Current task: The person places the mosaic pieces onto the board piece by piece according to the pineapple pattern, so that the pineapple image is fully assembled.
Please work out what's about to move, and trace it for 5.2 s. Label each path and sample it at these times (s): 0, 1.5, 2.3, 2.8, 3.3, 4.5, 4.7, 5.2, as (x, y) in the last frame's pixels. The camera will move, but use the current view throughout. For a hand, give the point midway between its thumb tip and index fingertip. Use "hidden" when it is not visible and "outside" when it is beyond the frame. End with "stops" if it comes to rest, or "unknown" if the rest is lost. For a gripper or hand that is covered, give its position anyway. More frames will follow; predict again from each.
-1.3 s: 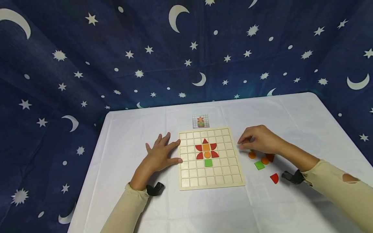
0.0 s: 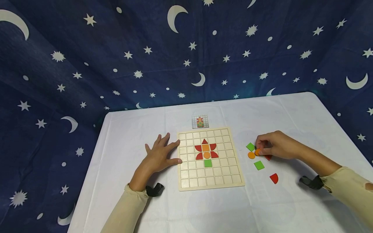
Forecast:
orange circle piece: (258, 152) (215, 163) stops
orange circle piece: (251, 155) (251, 155) (251, 155) (251, 155) (250, 156) (203, 162) (201, 163) (200, 164)
right hand: (260, 153) (219, 163) (229, 158) (257, 155) (251, 158) (203, 162) (201, 164) (201, 165)

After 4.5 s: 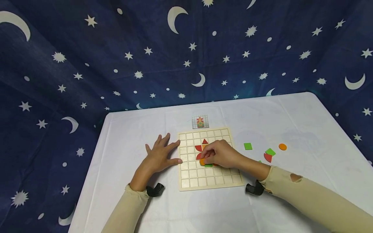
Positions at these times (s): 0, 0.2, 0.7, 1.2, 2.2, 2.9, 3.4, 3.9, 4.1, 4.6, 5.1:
orange circle piece: (283, 147) (283, 147) (283, 147) (283, 147) (283, 147) (282, 144) (256, 143) (217, 164) (211, 170) stops
right hand: (203, 162) (202, 164) (201, 165) (202, 164) (268, 142) (283, 146) (258, 145) (219, 164) (213, 171) (211, 175) (211, 175)

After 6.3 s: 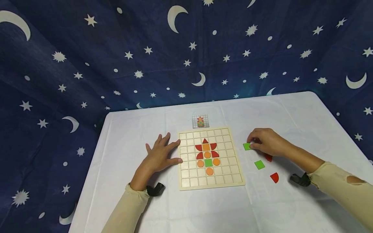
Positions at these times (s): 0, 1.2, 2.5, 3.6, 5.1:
green square piece: (247, 146) (226, 165) (218, 171) stops
green square piece: (271, 151) (271, 151) (271, 151) (270, 151) (210, 162)
right hand: (251, 146) (230, 165) (223, 174) (272, 154) (214, 163)

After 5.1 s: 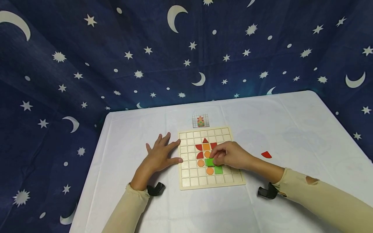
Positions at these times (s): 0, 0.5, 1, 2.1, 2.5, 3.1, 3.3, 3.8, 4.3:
green square piece: (210, 162) (202, 170) stops
green square piece: (260, 164) (260, 164) (260, 164) (260, 164) (260, 164) (259, 163) (260, 162) (241, 164) (217, 174)
right hand: (214, 162) (206, 170) (205, 173) (251, 155) (262, 162) (262, 165) (261, 164) (244, 165) (221, 174)

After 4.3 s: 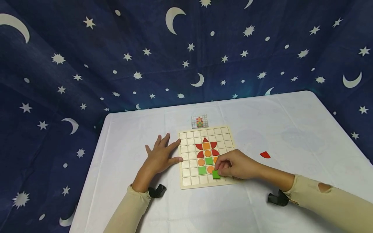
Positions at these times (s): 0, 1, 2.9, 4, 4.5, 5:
red quarter-circle piece: (265, 155) (265, 155) (266, 153) (221, 177) stops
right hand: (220, 174) (216, 179) (267, 157) (225, 177) stops

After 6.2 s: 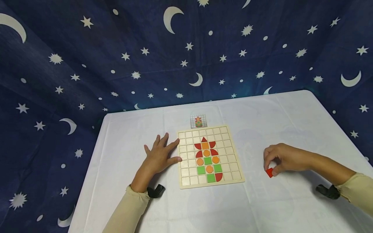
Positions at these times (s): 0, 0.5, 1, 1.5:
red quarter-circle piece: (270, 172) (248, 153) (221, 155) hidden
right hand: (271, 175) (251, 155) (224, 158) unknown

